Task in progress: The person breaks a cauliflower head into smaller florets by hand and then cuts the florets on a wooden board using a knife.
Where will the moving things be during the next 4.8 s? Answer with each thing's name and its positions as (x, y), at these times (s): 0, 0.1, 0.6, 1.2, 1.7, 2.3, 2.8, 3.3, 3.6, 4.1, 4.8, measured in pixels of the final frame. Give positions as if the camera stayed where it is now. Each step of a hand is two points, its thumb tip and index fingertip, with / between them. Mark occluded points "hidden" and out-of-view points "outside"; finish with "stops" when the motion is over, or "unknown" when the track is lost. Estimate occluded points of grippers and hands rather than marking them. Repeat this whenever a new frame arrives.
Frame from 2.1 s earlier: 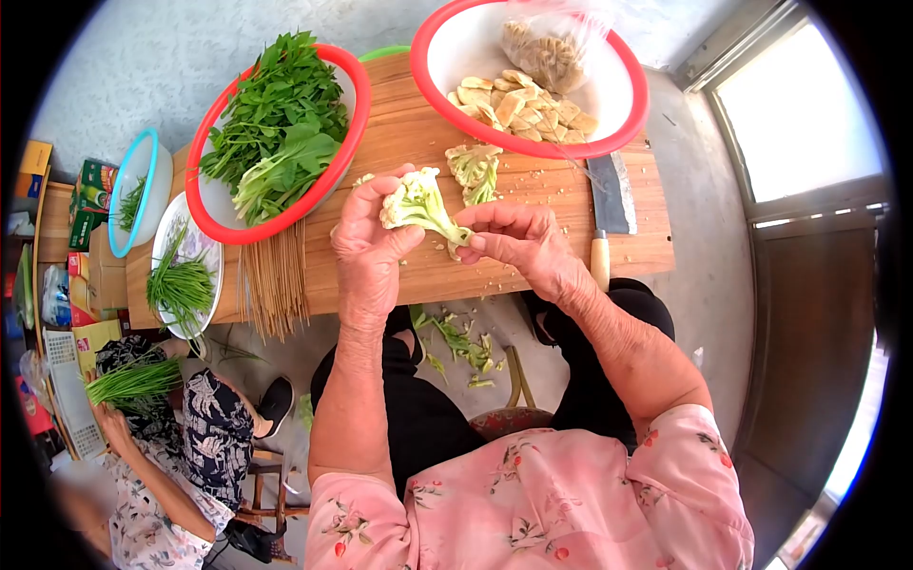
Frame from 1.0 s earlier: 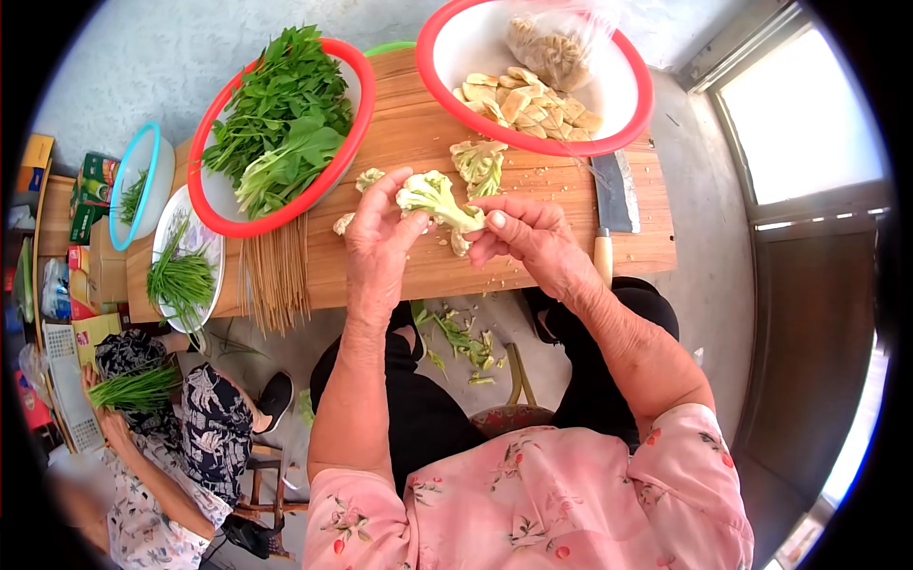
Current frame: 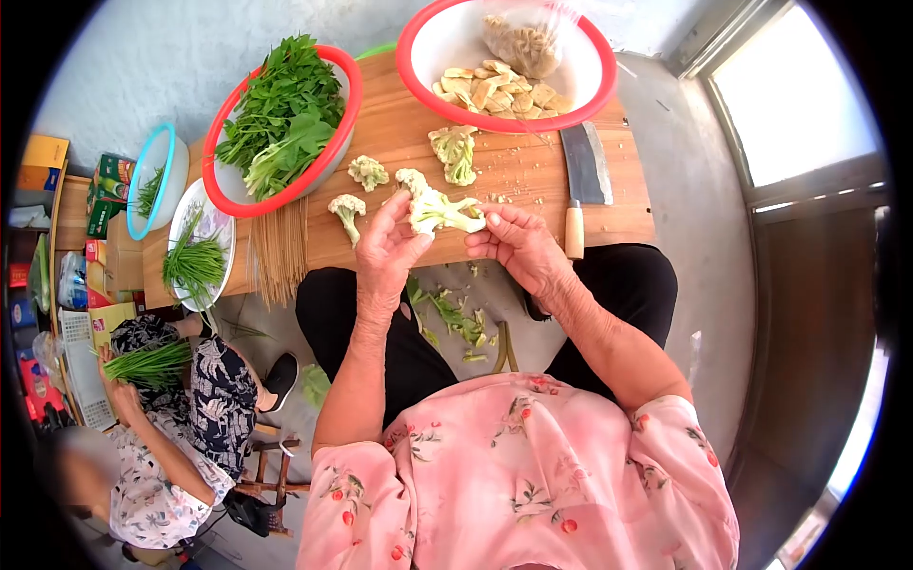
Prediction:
cauliflower floret: (441, 212) (441, 222) (408, 267) (414, 286) (422, 280) (413, 280) (412, 275) (431, 282) (439, 281) (451, 281) (462, 282)
left hand: (432, 237)/(409, 191) (427, 245)/(407, 205) (392, 281)/(383, 248) (405, 299)/(386, 265) (415, 288)/(404, 261) (404, 288)/(395, 268) (403, 284)/(394, 261) (424, 292)/(415, 261) (432, 291)/(424, 260) (440, 288)/(439, 263) (424, 282)/(443, 263)
right hand: (490, 213)/(474, 209) (489, 228)/(472, 224) (447, 297)/(435, 284) (455, 320)/(441, 311) (466, 302)/(460, 294) (501, 269)/(500, 265) (558, 236)/(566, 222) (449, 295)/(448, 291) (455, 294)/(455, 290) (464, 286)/(462, 286) (481, 278)/(471, 284)

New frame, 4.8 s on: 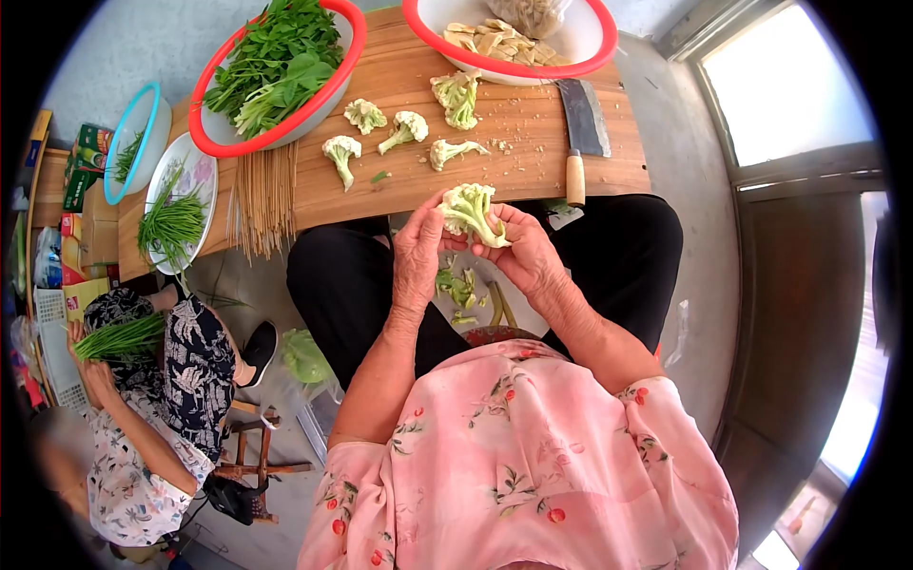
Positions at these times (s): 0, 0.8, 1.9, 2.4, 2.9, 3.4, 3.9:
cauliflower floret: (471, 212) (465, 210) (408, 192) stops
cleaver with wooden handle: (582, 131) (582, 131) (583, 130) (588, 133) (556, 166) (495, 189) (468, 227)
left hand: (434, 207)/(450, 194) (452, 219)/(438, 189) (406, 201)/(391, 189) (407, 198)/(392, 188) (405, 198)/(390, 182) (404, 201)/(387, 178) (402, 201)/(395, 176)
right hand: (490, 209)/(480, 216) (485, 209)/(475, 215) (567, 188)/(585, 169) (576, 181)/(592, 152) (560, 238)/(579, 209) (529, 273)/(534, 234) (503, 291)/(505, 257)

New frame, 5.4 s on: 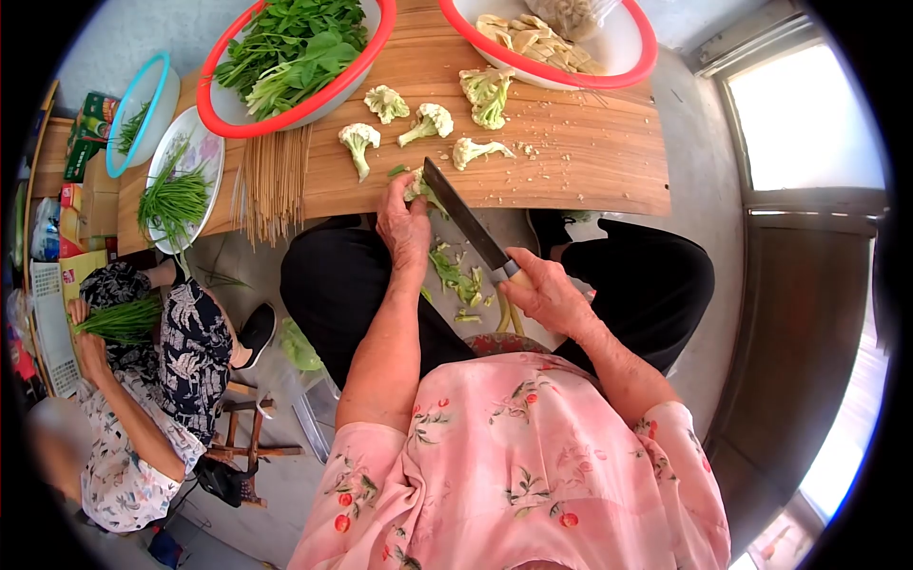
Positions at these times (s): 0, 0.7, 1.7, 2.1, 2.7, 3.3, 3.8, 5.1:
cleaver with wooden handle: (472, 227) (458, 216) (451, 211) (469, 205) (472, 211) (484, 234) (499, 210) (491, 221)
left hand: (422, 201)/(411, 180) (422, 199)/(409, 181) (413, 192)/(404, 185) (403, 198)/(395, 188) (423, 191)/(409, 174) stops
right hand: (504, 286)/(506, 256) (490, 268)/(493, 242) (491, 266)/(493, 233) (500, 263)/(506, 230) (506, 274)/(510, 240) (530, 300)/(530, 263) (535, 283)/(540, 243) (524, 288)/(528, 252)

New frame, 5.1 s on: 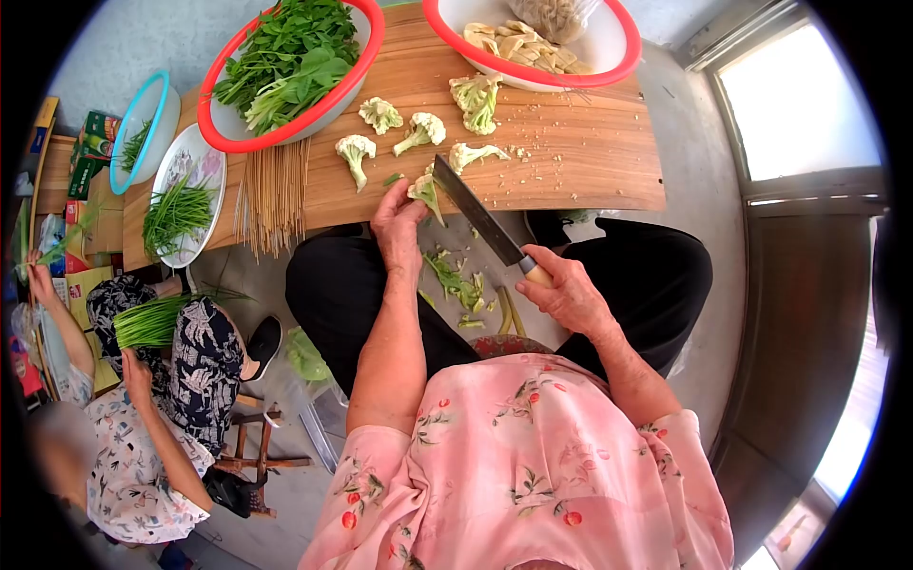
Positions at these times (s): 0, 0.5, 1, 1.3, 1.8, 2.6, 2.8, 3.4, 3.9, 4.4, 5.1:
cauliflower floret: (425, 194) (426, 194) (421, 199) (420, 196) (425, 198) (461, 202) (455, 202) (415, 195) (354, 200) (341, 207) (354, 204)
cleaver with wooden handle: (485, 224) (483, 230) (510, 209) (584, 186) (605, 162) stops
left hand: (418, 199)/(407, 180) (420, 200)/(411, 181) (413, 201)/(406, 186) (410, 202)/(402, 184) (417, 203)/(408, 182) (451, 210)/(445, 189) (448, 215)/(437, 194) (407, 228)/(387, 212) (364, 236)/(334, 230) (347, 234)/(321, 228) (359, 236)/(331, 225)
right hand: (521, 287)/(523, 251) (519, 292)/(523, 258) (537, 287)/(543, 248) (573, 256)/(591, 222) (581, 213)/(604, 190) (466, 225)/(465, 223) (465, 220)/(458, 222) (440, 204)/(433, 205) (381, 206)/(373, 208) (368, 210)/(360, 218) (381, 211)/(372, 215)

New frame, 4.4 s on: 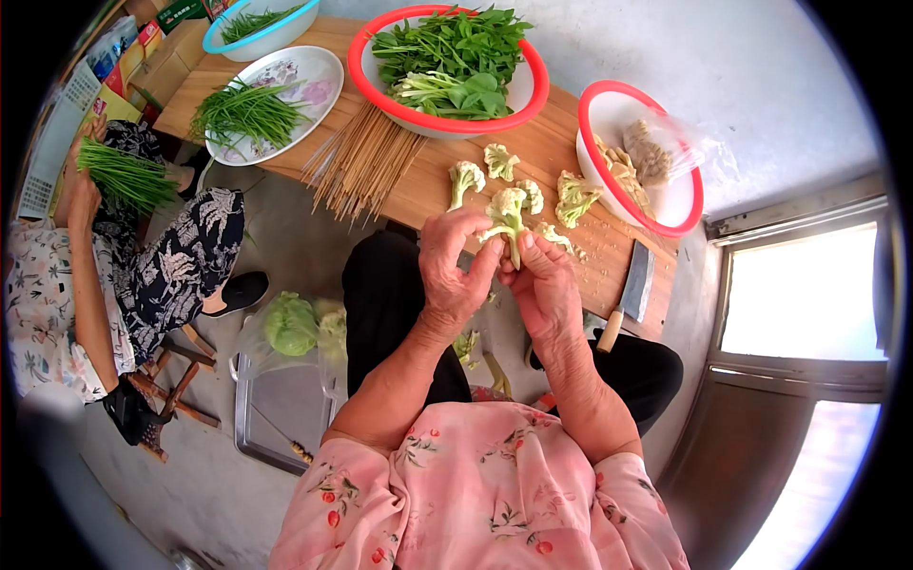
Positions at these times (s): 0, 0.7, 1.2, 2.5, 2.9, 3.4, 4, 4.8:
cauliflower floret: (506, 218) (519, 223) (521, 226) (528, 229) (521, 224) (511, 216) (517, 217) (521, 238)
left hand: (494, 240)/(485, 223) (507, 248)/(499, 226) (515, 251)/(507, 231) (526, 251)/(513, 228) (512, 242)/(508, 228) (507, 237)/(502, 225) (509, 236)/(502, 224) (519, 251)/(511, 230)
right hand: (525, 234)/(508, 235) (537, 241)/(519, 239) (538, 244)/(522, 239) (546, 247)/(529, 244) (544, 251)/(549, 232) (518, 272)/(528, 238) (535, 275)/(538, 257) (531, 263)/(526, 257)

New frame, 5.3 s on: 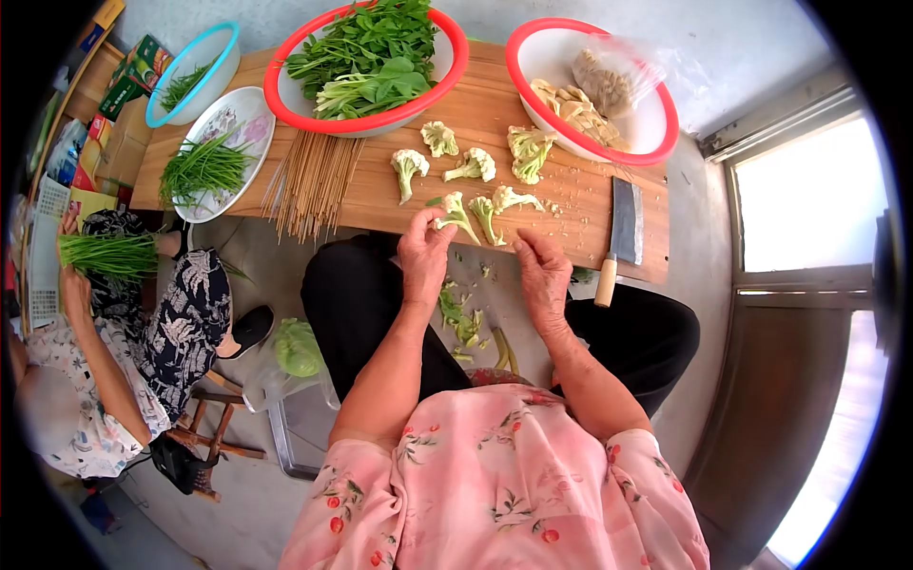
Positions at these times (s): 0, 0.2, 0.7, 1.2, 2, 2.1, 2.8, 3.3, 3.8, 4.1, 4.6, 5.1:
cleaver with wooden handle: (622, 234) (622, 234) (627, 231) (597, 254) (499, 278) (497, 275) (494, 266) (494, 262) (493, 259) (490, 254) (490, 253) (475, 245)
left hand: (452, 225)/(446, 214) (454, 225)/(445, 215) (451, 225)/(442, 216) (451, 228)/(442, 211) (445, 228)/(446, 209) (444, 228)/(447, 210) (449, 227)/(446, 208) (448, 231)/(447, 211) (448, 231)/(447, 212) (443, 235)/(448, 213) stops
right hand: (517, 244)/(522, 232) (590, 254)/(602, 241) (600, 267)/(620, 248) (588, 306)/(604, 281) (515, 324)/(517, 292) (513, 321)/(515, 290) (510, 315)/(514, 287) (511, 310)/(514, 285) (512, 301)/(510, 282) (509, 297)/(502, 280) (504, 293)/(500, 286) (485, 286)/(491, 267)

